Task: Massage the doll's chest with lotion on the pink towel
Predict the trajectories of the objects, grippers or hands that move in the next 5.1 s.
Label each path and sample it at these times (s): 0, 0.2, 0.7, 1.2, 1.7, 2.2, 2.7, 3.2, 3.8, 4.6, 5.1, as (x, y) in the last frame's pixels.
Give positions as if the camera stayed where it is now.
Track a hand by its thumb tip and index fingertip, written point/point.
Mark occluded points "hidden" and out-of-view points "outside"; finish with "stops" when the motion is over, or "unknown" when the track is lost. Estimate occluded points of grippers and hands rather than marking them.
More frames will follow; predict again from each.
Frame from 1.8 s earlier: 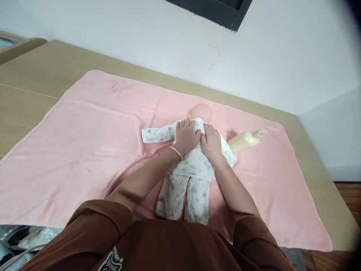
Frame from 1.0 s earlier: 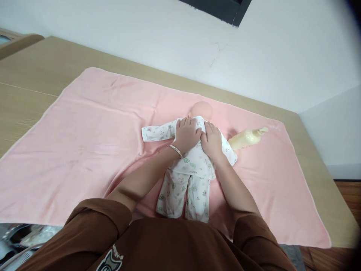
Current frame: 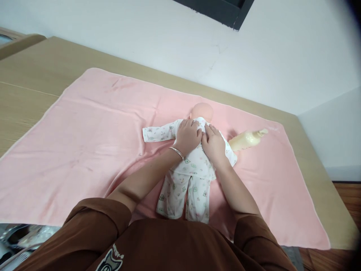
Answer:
left hand: (199, 129)/(199, 126) (199, 129)/(199, 126) (200, 130)/(200, 123) (200, 130)/(200, 124) (199, 129)/(199, 126) (199, 131)/(198, 127) (199, 133)/(199, 129) (199, 133)/(200, 128) (197, 134)/(199, 130) (195, 125)/(196, 122) (191, 121)/(195, 117)
right hand: (205, 133)/(204, 124) (204, 133)/(205, 124) (204, 133)/(204, 122) (204, 133)/(203, 122) (204, 133)/(204, 124) (204, 134)/(203, 125) (204, 135)/(201, 126) (203, 135)/(201, 125) (205, 137)/(201, 128) (204, 133)/(207, 119) (197, 136)/(198, 124)

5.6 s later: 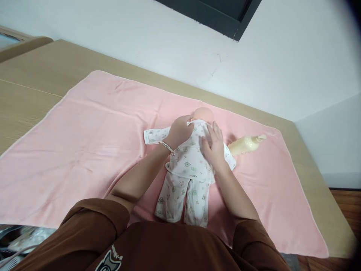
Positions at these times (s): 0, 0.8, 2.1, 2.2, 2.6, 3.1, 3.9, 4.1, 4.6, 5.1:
left hand: (191, 124)/(194, 121) (197, 121)/(200, 128) (237, 134)/(246, 139) (227, 134)/(238, 140) (210, 132)/(225, 137) (207, 132)/(223, 131) (191, 117)/(214, 114) (212, 136)/(228, 135) (184, 107)/(213, 111) (213, 139)/(245, 152)
right hand: (203, 137)/(205, 125) (195, 140)/(197, 128) (261, 141)/(251, 140) (260, 138)/(252, 137) (199, 147)/(209, 124) (206, 156)/(219, 128) (199, 161)/(205, 129) (204, 159)/(213, 127) (186, 182)/(193, 145) (207, 167)/(225, 130)

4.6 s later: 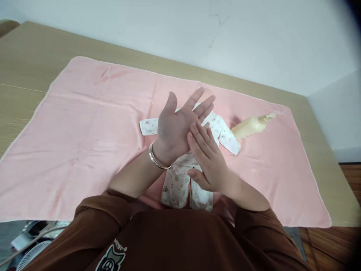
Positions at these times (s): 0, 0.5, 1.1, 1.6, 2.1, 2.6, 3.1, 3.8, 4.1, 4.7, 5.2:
left hand: (175, 87)/(211, 89) (214, 124)/(252, 135) (182, 92)/(216, 96) (190, 93)/(196, 95) (195, 113)/(197, 113) (193, 107)/(192, 116) (194, 110)/(194, 118) (195, 114)/(195, 113) (198, 115)/(196, 113) (200, 117)/(200, 113) (199, 117)/(196, 113)
right hand: (185, 174)/(189, 132) (208, 156)/(228, 110) (177, 173)/(187, 132) (199, 125)/(199, 113) (199, 125)/(199, 115) (190, 138)/(191, 122) (193, 132)/(195, 116) (206, 119)/(208, 114) (204, 121)/(205, 114) (204, 120)/(205, 110) (205, 120)/(207, 110)

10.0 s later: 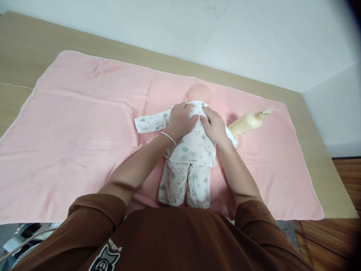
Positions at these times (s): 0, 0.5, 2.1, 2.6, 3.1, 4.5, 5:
right hand: (202, 116)/(201, 105) (200, 116)/(199, 106) (203, 116)/(197, 113) (200, 118)/(198, 109) (201, 120)/(201, 111) (200, 117)/(200, 107) (200, 117)/(200, 107)

